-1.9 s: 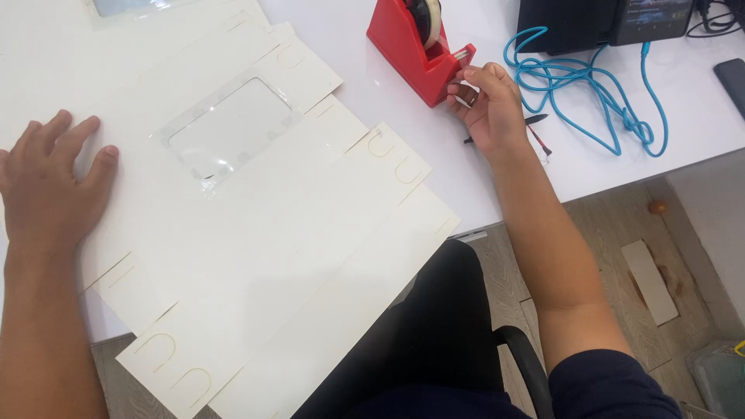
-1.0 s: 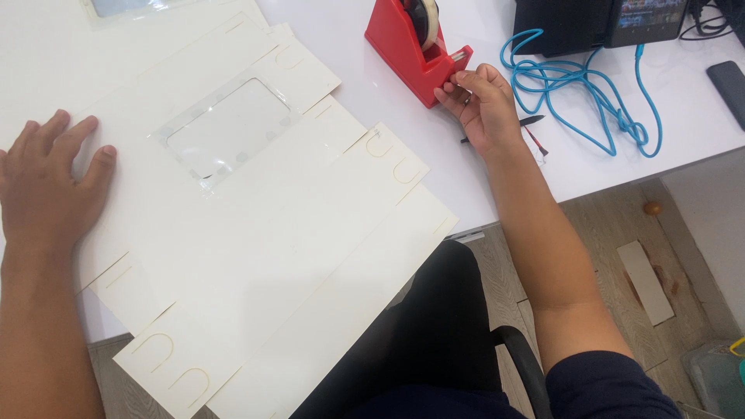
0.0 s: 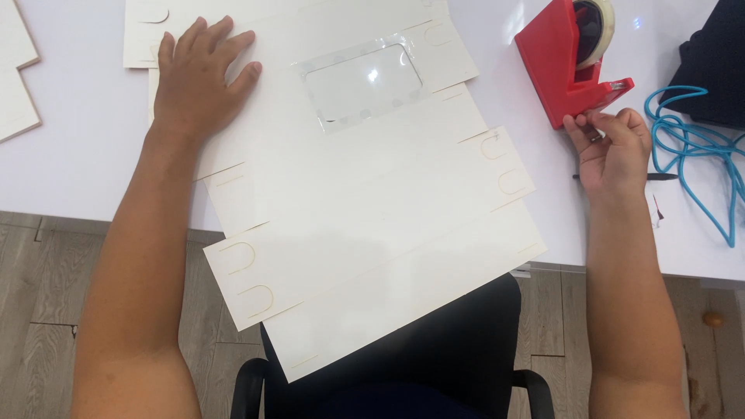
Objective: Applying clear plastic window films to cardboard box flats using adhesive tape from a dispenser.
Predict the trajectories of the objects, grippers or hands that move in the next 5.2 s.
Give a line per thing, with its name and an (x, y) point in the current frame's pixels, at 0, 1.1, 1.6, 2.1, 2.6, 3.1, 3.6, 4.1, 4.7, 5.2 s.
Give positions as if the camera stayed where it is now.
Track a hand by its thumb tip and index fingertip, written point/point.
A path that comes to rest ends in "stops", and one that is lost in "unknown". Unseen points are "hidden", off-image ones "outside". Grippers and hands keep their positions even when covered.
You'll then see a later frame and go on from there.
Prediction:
white cardboard box flat with window: (353, 169) (362, 218) (363, 224) (363, 218) (362, 217) (360, 214) (365, 221) stops
short strip of clear tape: (584, 121) (603, 128) (601, 128) (598, 134) (597, 134) (576, 144) (436, 275) (410, 292) (420, 259) (438, 221)
left hand: (253, 66)/(252, 40) (317, 186)/(332, 167) (317, 202)/(334, 179) (365, 228)/(380, 207) (361, 228)/(377, 200) (364, 222)/(371, 201) (437, 290)/(435, 275) (396, 296)/(367, 306) (313, 250)/(310, 233) outside
right hand: (589, 114)/(611, 122) (614, 119)/(623, 141) (611, 120)/(610, 128) (611, 122)/(619, 145) (611, 124)/(620, 147) (587, 139)/(605, 160) (445, 276)/(487, 296) (426, 292)/(435, 293) (434, 264)/(424, 260) (462, 234)/(445, 221)

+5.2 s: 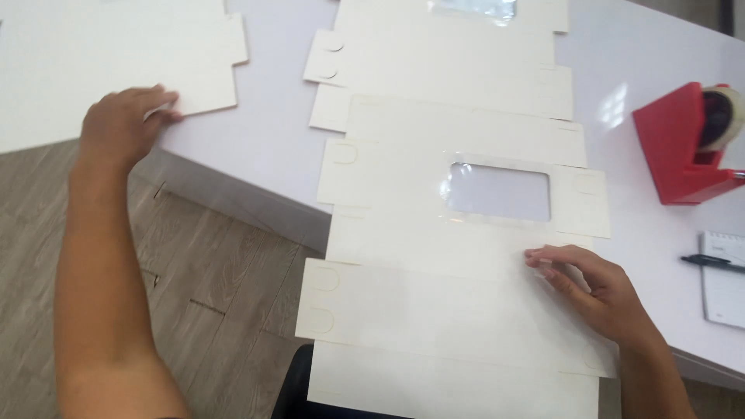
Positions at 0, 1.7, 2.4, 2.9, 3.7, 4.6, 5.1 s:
short strip of clear tape: (527, 258) (610, 257) (629, 255) (483, 296) (468, 251) (500, 136) (495, 134)
left hand: (175, 113)/(176, 97) (168, 20)/outside (404, 338)/(427, 328) (484, 324)/(491, 254) (457, 240)/(467, 232) (498, 115)/(499, 97) (492, 113)/(492, 112)
right hand: (550, 276)/(536, 260) (626, 253)/(618, 250) (638, 255)/(638, 256) (487, 302)/(490, 302) (482, 267)/(471, 261) (499, 150)/(515, 141) (501, 148)/(521, 147)

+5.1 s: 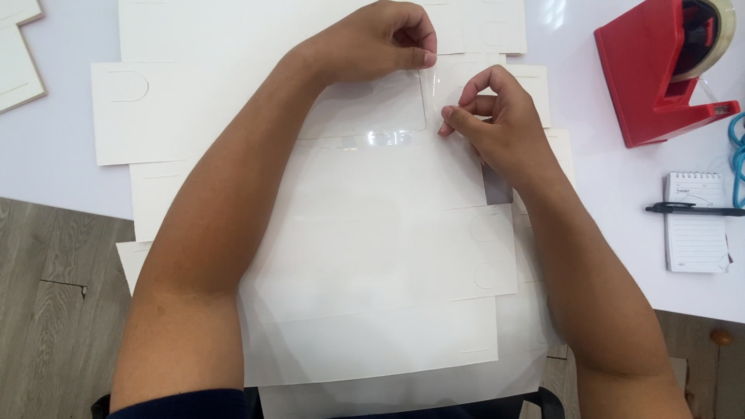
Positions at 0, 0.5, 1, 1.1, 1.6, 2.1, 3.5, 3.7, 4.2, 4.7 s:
white cardboard box flat with window: (309, 175) (309, 175) (309, 175) (309, 175) (309, 175) (309, 175) (309, 175) (309, 175) (309, 173) (200, 67)
short strip of clear tape: (436, 88) (434, 91) (431, 93) (429, 93) (429, 93) (429, 93) (426, 100) stops
left hand: (428, 58)/(429, 57) (431, 68)/(433, 33) (428, 68)/(416, 68) (427, 69)/(416, 70) (425, 73)/(419, 70) (422, 73)/(422, 72) (418, 60)/(428, 39) (440, 151)/(458, 119) (368, 385)/(400, 353) (146, 237)/(176, 217)
right hand: (445, 109)/(471, 107) (443, 116)/(453, 113) (441, 117)/(436, 107) (442, 118)/(433, 109) (439, 116)/(428, 108) (436, 117)/(424, 113) (575, 193)/(566, 163) (538, 219)/(543, 191) (553, 220)/(551, 202) (557, 219)/(552, 207)

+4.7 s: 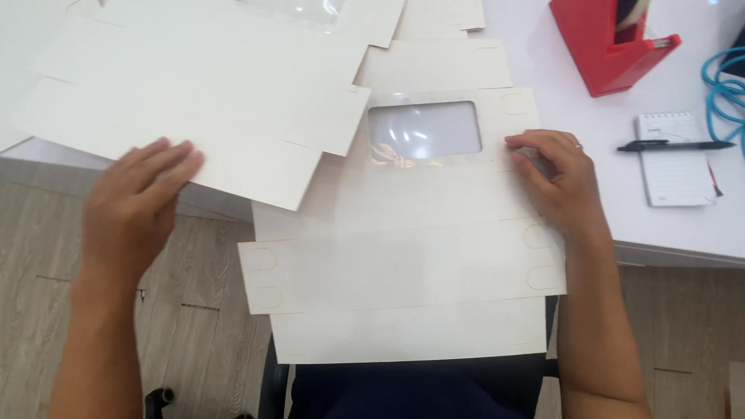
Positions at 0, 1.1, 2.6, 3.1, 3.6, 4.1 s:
white cardboard box flat with window: (215, 58) (230, 97) stops
long strip of clear tape: hidden hidden (682, 120) (540, 213) (423, 236) (424, 180)
left hand: (178, 179)/(198, 160) (361, 216)/(386, 212) (653, 70)/(649, 78) (508, 197)/(514, 156) (368, 235)/(353, 217) (365, 175)/(361, 174)
right hand: (517, 156)/(510, 145) (646, 5)/(630, 35) (711, 144)/(689, 166) (571, 241)/(562, 257) (470, 245)/(469, 256) (490, 188)/(510, 172)

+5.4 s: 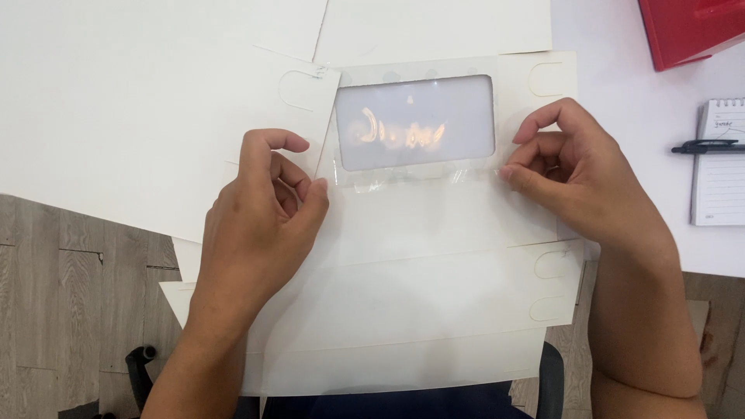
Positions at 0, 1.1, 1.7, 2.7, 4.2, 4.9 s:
long strip of clear tape: (413, 179) (432, 205) (440, 213) (443, 246) (424, 176) (420, 172)
left hand: (318, 189)/(300, 156) (399, 215)/(391, 169) (399, 216)/(390, 168) (346, 275)/(374, 260) (347, 191)/(319, 157) (344, 187)/(318, 156)
right hand: (507, 170)/(524, 147) (479, 266)/(484, 270) (538, 290)/(579, 273) (523, 242)/(543, 212) (502, 165)/(503, 130) (499, 166)/(501, 131)

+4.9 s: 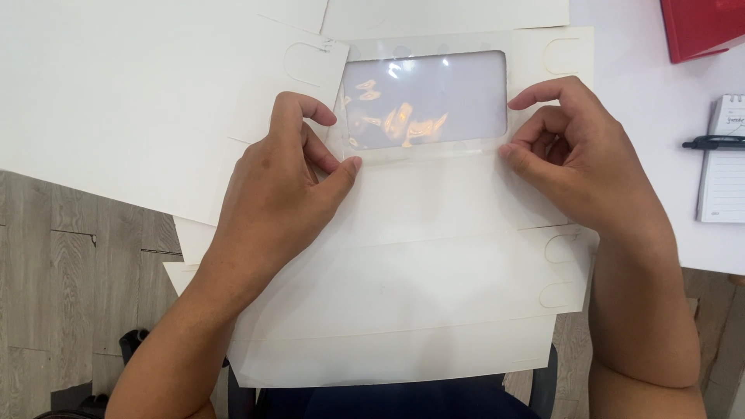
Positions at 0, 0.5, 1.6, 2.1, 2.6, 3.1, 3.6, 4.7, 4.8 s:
left hand: (351, 165)/(326, 132) (352, 166)/(319, 136) (340, 181)/(331, 148) (353, 195)/(363, 166) (331, 190)/(318, 119) (365, 172)/(361, 102) stops
right hand: (511, 149)/(515, 113) (510, 151)/(521, 111) (533, 199)/(529, 176) outside unknown

